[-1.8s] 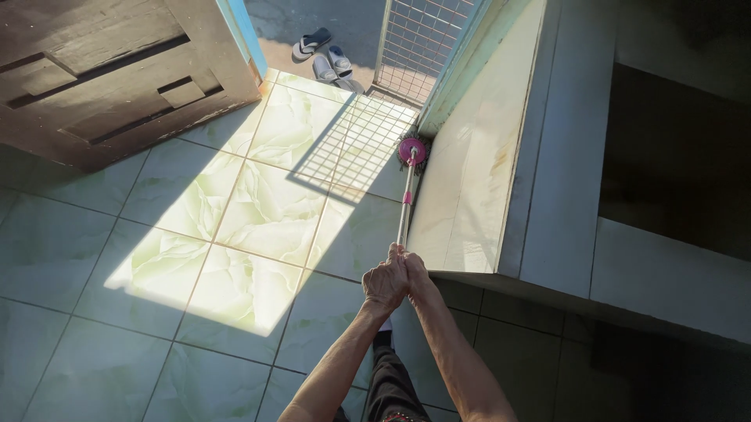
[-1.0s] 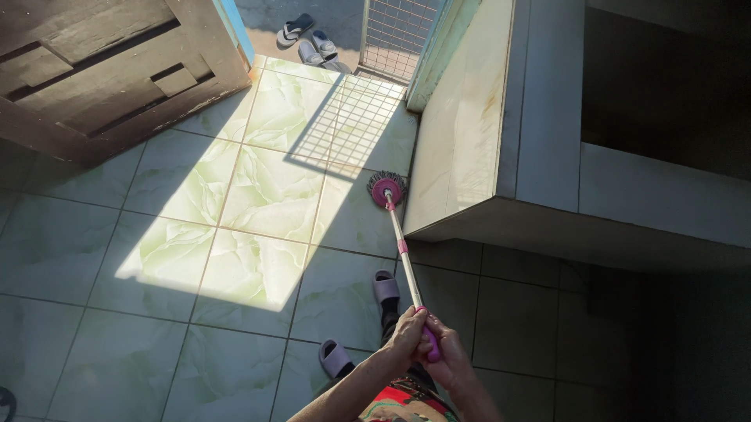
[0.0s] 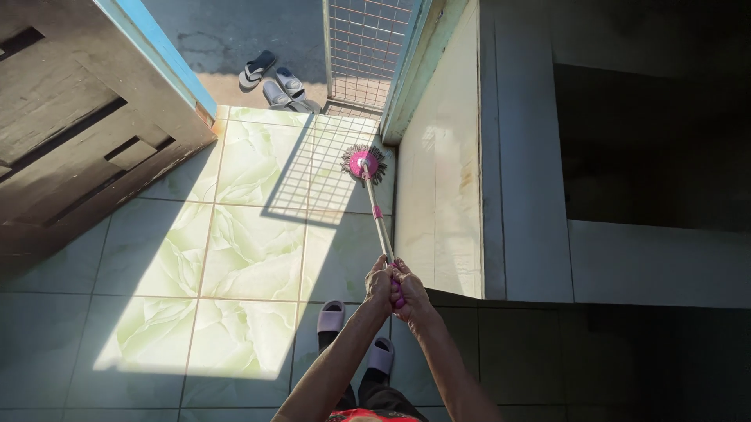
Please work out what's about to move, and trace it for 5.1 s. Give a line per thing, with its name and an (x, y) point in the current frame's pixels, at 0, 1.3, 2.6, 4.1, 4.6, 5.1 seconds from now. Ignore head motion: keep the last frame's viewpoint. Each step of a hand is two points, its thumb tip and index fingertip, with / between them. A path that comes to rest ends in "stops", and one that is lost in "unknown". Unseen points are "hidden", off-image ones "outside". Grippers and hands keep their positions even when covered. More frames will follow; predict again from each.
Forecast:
pink spin mop: (377, 212) (360, 174) (358, 147) (344, 158) (259, 150) (295, 158)
left hand: (390, 263)/(384, 252) (369, 237)/(363, 227) (363, 198)/(360, 187) (342, 213)/(341, 205) (273, 205)/(270, 200) (320, 211)/(323, 209)
right hand: (394, 268)/(392, 256) (374, 240)/(371, 233) (367, 200)/(361, 196) (344, 210)/(341, 206) (272, 197)/(275, 193) (327, 212)/(321, 209)

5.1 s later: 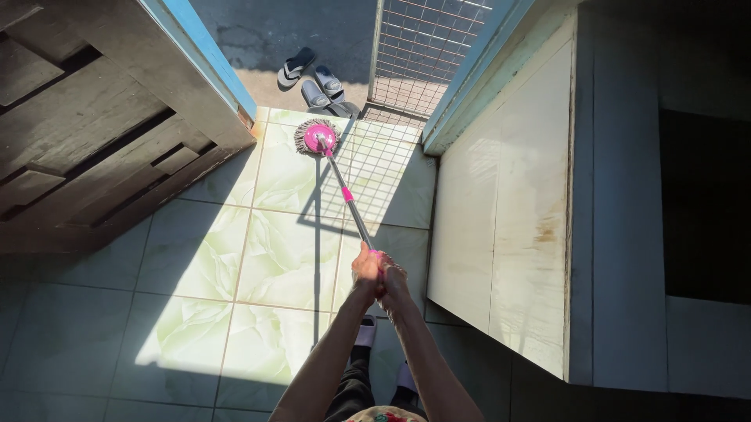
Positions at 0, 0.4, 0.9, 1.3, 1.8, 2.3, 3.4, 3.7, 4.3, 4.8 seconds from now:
pink spin mop: (347, 195) (397, 212) (292, 186) (266, 210) (268, 190) (268, 179) (311, 224) (320, 212) (399, 373) (421, 357)
left hand: (370, 251)/(372, 246) (390, 278)/(388, 265) (308, 244)/(307, 237) (283, 273)/(283, 265) (293, 245)/(292, 237) (296, 237)/(296, 230) (325, 293)/(334, 285) (335, 278)/(338, 268) outside outside/(407, 403)
right hand: (380, 258)/(374, 253) (396, 279)/(390, 274) (310, 245)/(309, 241) (286, 273)/(293, 263) (294, 248)/(300, 238) (299, 243)/(304, 234) (330, 301)/(322, 298) (334, 280)/(330, 278) outside outside

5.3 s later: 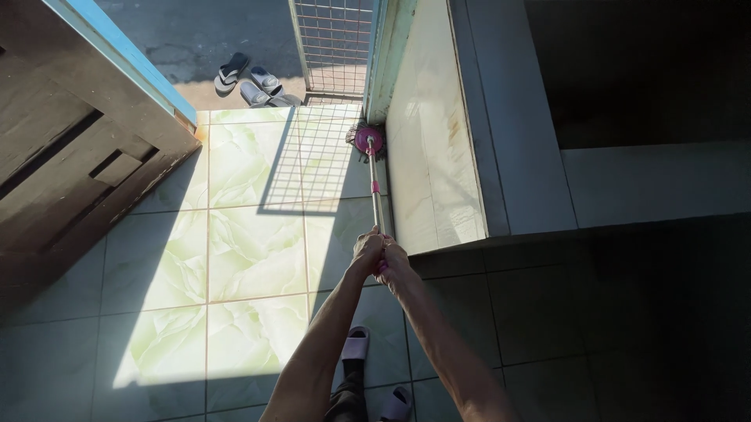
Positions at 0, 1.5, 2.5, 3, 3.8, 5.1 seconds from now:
pink spin mop: (374, 188) (423, 343) outside (377, 308) outside (365, 395)
left hand: (379, 235)/(381, 229) (439, 402)/(442, 388) outside (406, 346)/(391, 333) outside outside
right hand: (382, 238)/(379, 235) (443, 403)/(434, 398) outside (410, 365)/(402, 360) outside outside

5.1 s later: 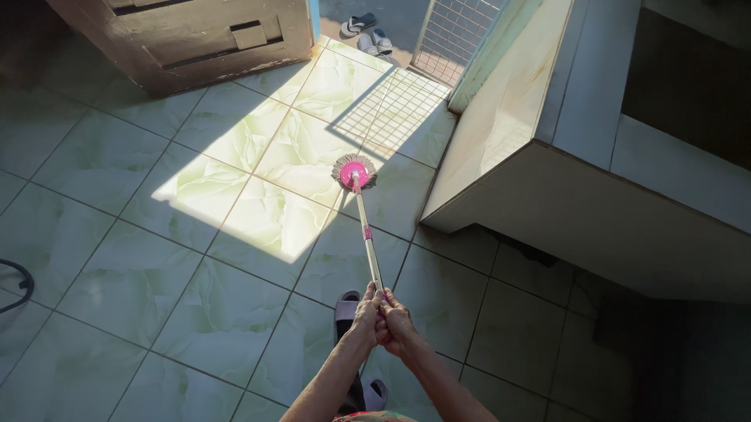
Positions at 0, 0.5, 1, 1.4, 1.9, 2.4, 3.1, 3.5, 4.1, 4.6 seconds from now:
pink spin mop: (367, 233) (358, 264) (344, 144) (343, 141) (361, 244) (330, 184) (298, 135) (326, 206) (239, 134) (270, 193)
left hand: (378, 291)/(372, 283) (377, 311)/(369, 301) (359, 190)/(354, 187) (359, 189)/(355, 186) (393, 288)/(384, 283) (355, 220)/(351, 218) (331, 182)/(325, 181) (378, 250)/(367, 250) (272, 171)/(267, 173) (319, 235)/(313, 230)
right hand: (383, 300)/(385, 287) (381, 322)/(377, 313) (358, 192)/(356, 184) (359, 190)/(360, 182) (404, 295)/(395, 287) (364, 222)/(357, 217) (332, 176)/(327, 174) (386, 245)/(378, 242) (270, 164)/(266, 164) (322, 228)/(319, 223)

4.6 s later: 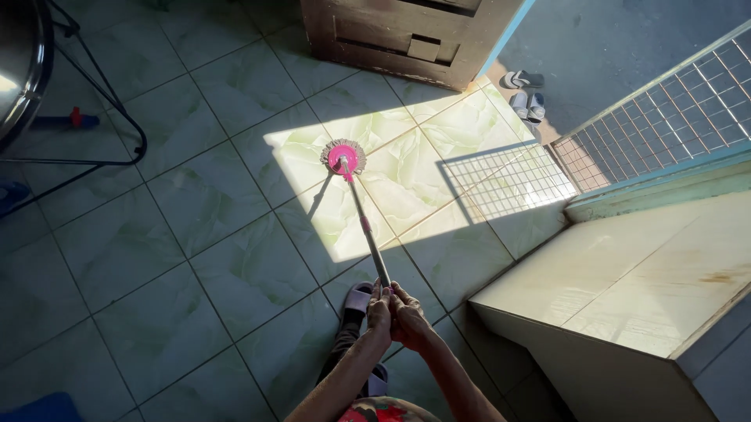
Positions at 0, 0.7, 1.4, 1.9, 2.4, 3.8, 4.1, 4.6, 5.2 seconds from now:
pink spin mop: (365, 225) (333, 308) (229, 402) (319, 321) (288, 352) outside outside (463, 387) outside
left hand: (384, 290)/(380, 277) (356, 364)/(352, 348) outside (256, 407)/(263, 379) outside/(207, 398) outside outside outside/(417, 411) outside
right hand: (392, 291)/(391, 281) (358, 382)/(354, 368) (213, 420)/outside (303, 344)/(294, 350) (247, 377)/(245, 379) outside outside outside outside

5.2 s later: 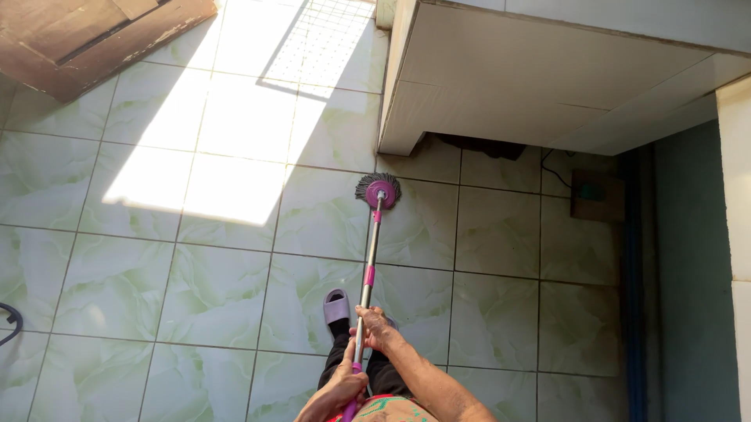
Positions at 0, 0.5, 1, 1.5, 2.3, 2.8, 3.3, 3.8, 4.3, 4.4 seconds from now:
pink spin mop: (368, 275) (433, 231) (346, 229) (420, 229) (479, 204) (479, 209) (554, 207) (572, 227) (568, 243) (586, 246)
left hand: (363, 380)/(350, 337) (412, 303)/(408, 270) (333, 310)/(323, 288) (420, 328)/(401, 288) (469, 261)/(461, 249) (475, 276)/(460, 248) (545, 258)/(541, 229) (542, 261)/(544, 243) (529, 269)/(543, 252) (549, 270)/(561, 255)
right hand: (358, 304)/(364, 307) (424, 257)/(421, 257) (343, 259)/(338, 263) (414, 260)/(409, 257) (463, 229)/(458, 238) (464, 238)/(460, 239) (535, 232)/(529, 241) (544, 247)/(540, 250) (540, 260)/(535, 262) (562, 260)/(553, 263)

